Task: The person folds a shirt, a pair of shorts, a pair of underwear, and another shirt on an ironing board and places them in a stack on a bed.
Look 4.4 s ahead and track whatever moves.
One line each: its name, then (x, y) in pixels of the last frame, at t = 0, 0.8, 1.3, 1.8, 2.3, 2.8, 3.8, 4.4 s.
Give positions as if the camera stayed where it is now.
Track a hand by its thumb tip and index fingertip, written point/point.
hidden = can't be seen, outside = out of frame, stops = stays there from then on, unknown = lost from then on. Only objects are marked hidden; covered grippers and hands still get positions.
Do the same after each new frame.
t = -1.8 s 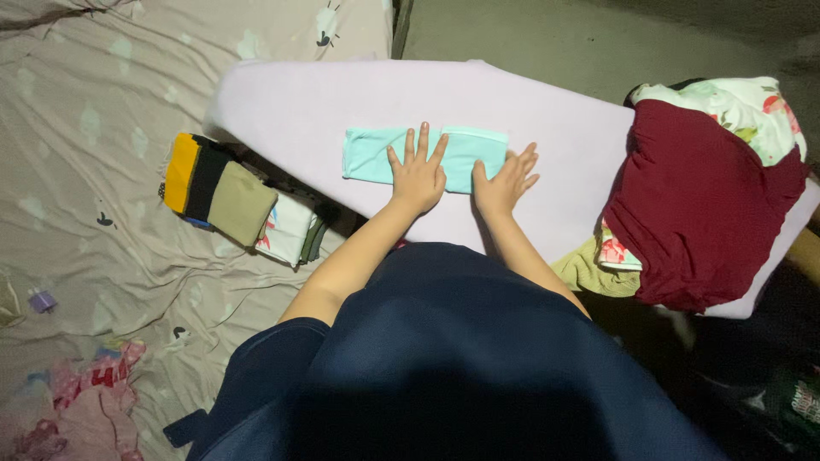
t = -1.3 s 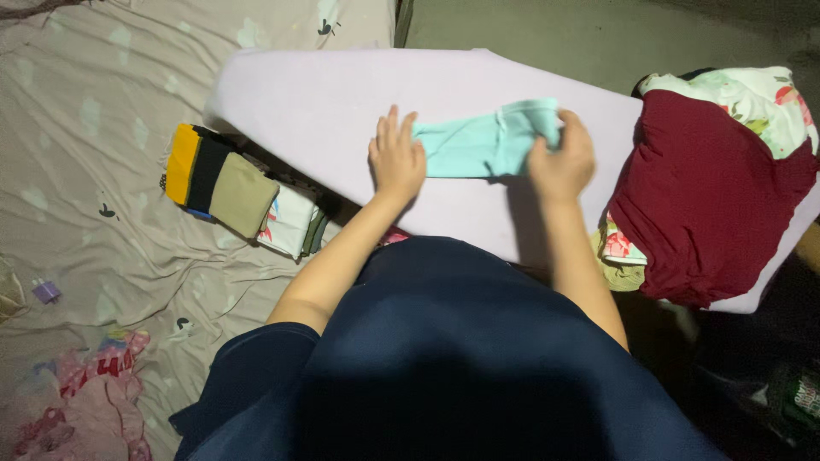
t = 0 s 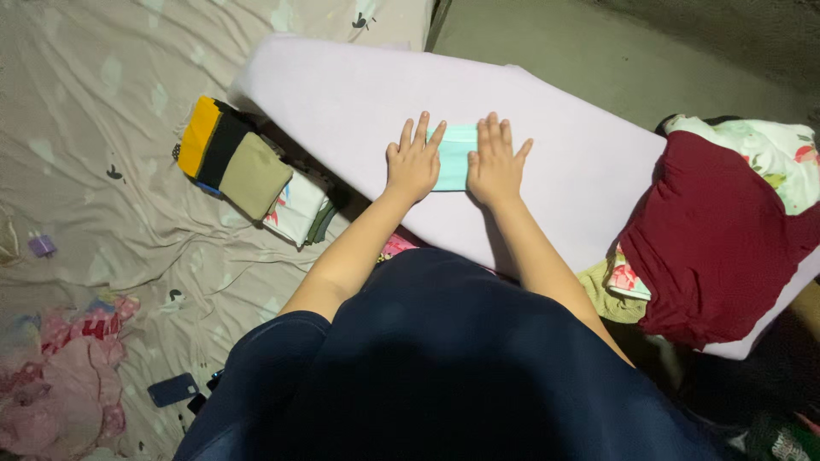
mint green underwear: (456, 156) (407, 182) (290, 213) (306, 219) stops
maroon shirt: (717, 243) (717, 243) (717, 243) (717, 243) (717, 243) (717, 243) (672, 243) (558, 192)
left hand: (434, 157)/(441, 123) (367, 175)/(354, 159) (268, 229)/(251, 225) (267, 239)/(241, 223) (351, 223)/(356, 193) (467, 243)/(472, 210) (699, 302)/(695, 325) (523, 161)/(537, 162)
right hand: (472, 154)/(484, 121) (420, 185)/(426, 178) (287, 204)/(288, 189) (315, 212)/(307, 195) (413, 217)/(427, 191) (574, 272)/(598, 251) (717, 351)/(728, 360) (587, 263)/(628, 239)

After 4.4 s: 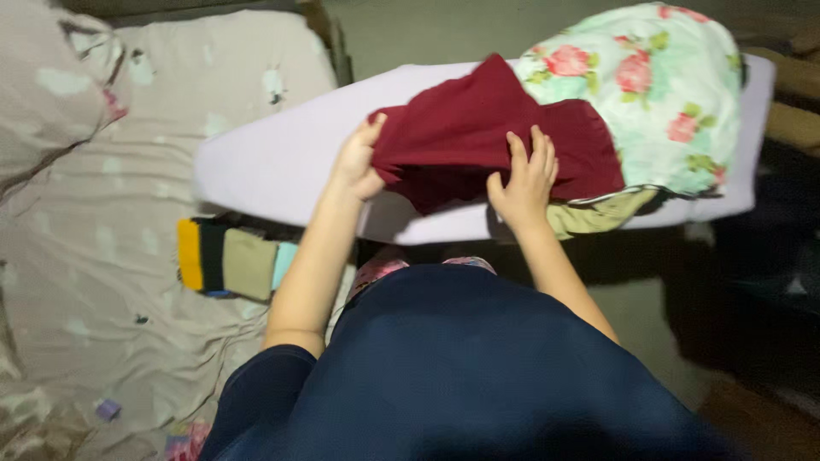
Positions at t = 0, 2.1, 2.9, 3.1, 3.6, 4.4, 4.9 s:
maroon shirt: (487, 138) outside (399, 127) (402, 119) (401, 126) (385, 13) (410, 127)
left hand: (381, 117)/(394, 112) outside (229, 145)/(249, 144) (241, 134)/(254, 136) (236, 134)/(243, 136) unknown
right hand: (492, 174)/(508, 135) outside (528, 146)/(523, 137) (517, 132)/(524, 111) (520, 138)/(527, 119) outside (539, 182)/(545, 163)

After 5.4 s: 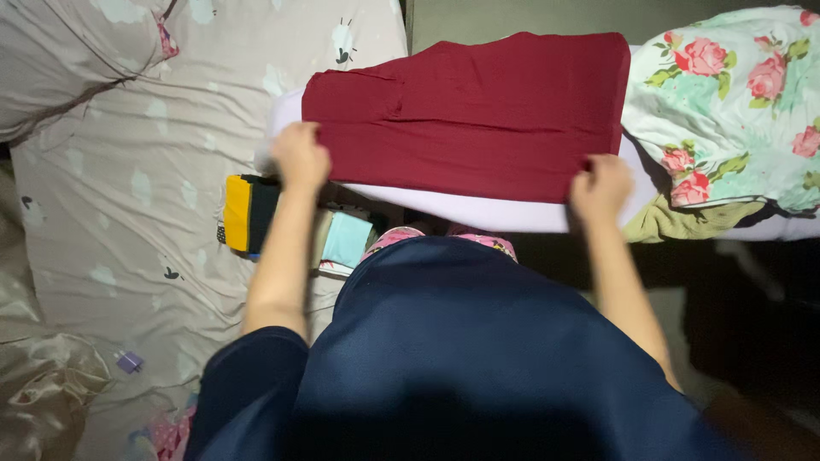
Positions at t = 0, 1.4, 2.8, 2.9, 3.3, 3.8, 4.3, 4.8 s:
maroon shirt: (471, 122) (464, 122) (451, 116) (448, 115) (449, 105) (448, 110) (443, 112) (447, 125)
left hand: (314, 145)/(317, 127) (416, 167)/(415, 132) (309, 108)/(311, 109) (297, 110)/(299, 111) (299, 122)/(297, 108) (288, 148)/(299, 114) (286, 97)/(274, 78) (313, 53)/(311, 42)
right hand: (582, 173)/(589, 158) (518, 153)/(533, 121) (372, 111)/(372, 105) (380, 135)/(376, 129) (384, 146)/(375, 143) (330, 158)/(320, 129) (461, 154)/(474, 125) (548, 128)/(550, 94)

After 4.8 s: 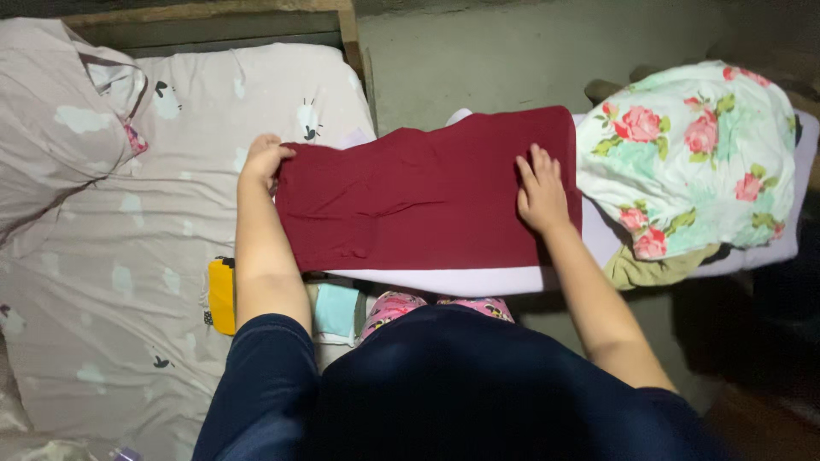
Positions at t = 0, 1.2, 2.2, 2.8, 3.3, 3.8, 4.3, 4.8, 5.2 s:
maroon shirt: (429, 199) (422, 191) (435, 207) (425, 213) (403, 214) (398, 212) (400, 213) (397, 212) (380, 210)
left hand: (291, 151)/(287, 140) (221, 153)/(209, 138) (431, 208)/(434, 175) (420, 216)/(419, 182) (470, 189)/(484, 186) (455, 220)/(436, 187) (451, 242)/(450, 183) (447, 256)/(448, 184) (453, 212)/(443, 184)
right hand: (525, 189)/(521, 159) (617, 147)/(614, 142) (443, 199)/(447, 168) (546, 199)/(564, 173) (515, 225)/(522, 204) (477, 228)/(479, 201) (467, 191)/(471, 160) (470, 230)/(499, 194) (468, 218)/(482, 186)

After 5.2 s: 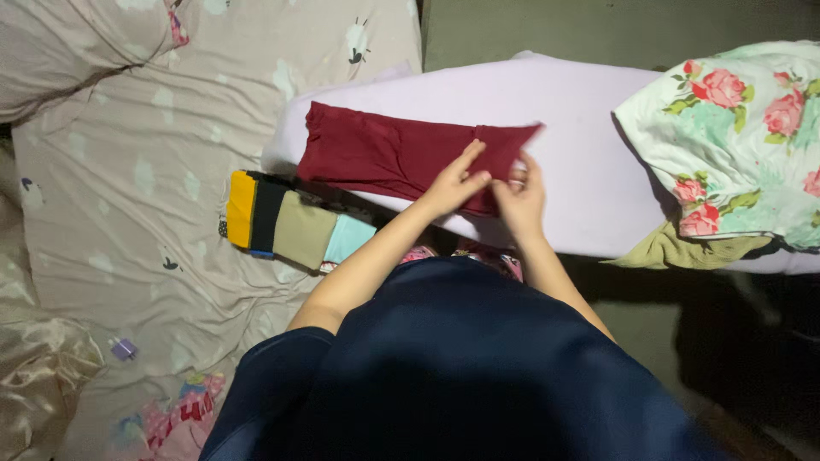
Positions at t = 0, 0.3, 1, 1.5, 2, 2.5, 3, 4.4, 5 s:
maroon shirt: (410, 156) (385, 155) (376, 152) (380, 155) (383, 156) (542, 147) (496, 151) (465, 197) (348, 268)
left hand: (484, 173)/(480, 144) (413, 157)/(423, 147) (392, 182)/(400, 131) (381, 205)/(398, 123) (387, 208)/(400, 126) (468, 149)/(457, 122) (450, 134)/(447, 119) (449, 221)/(458, 196) (335, 283)/(333, 272)
right hand: (498, 183)/(521, 153) (425, 178)/(428, 143) (398, 171)/(402, 135) (401, 172)/(423, 128) (426, 190)/(445, 165) (599, 152)/(638, 124) (478, 199)/(478, 175) (469, 233)/(481, 203) (364, 269)/(361, 258)

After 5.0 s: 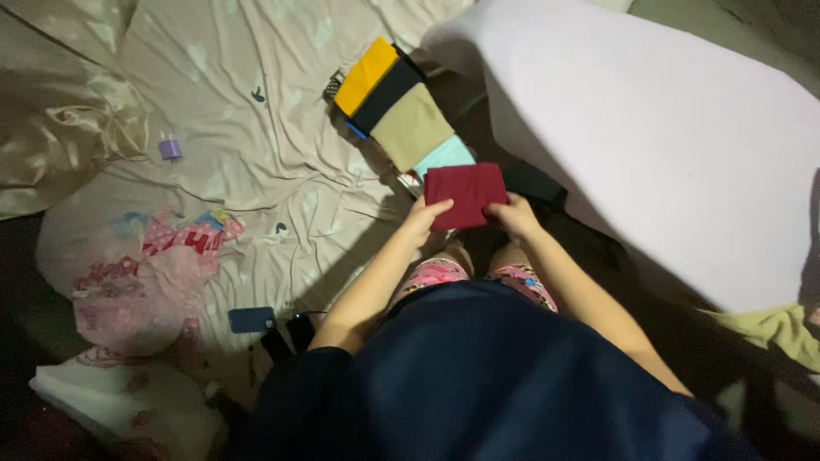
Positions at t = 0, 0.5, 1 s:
maroon shirt: (464, 195) (406, 92) (407, 105)
left hand: (450, 201)/(450, 189) (394, 132)/(368, 119) (433, 202)/(421, 172)
right hand: (487, 206)/(486, 193) (446, 111)/(460, 82) (565, 195)/(587, 172)

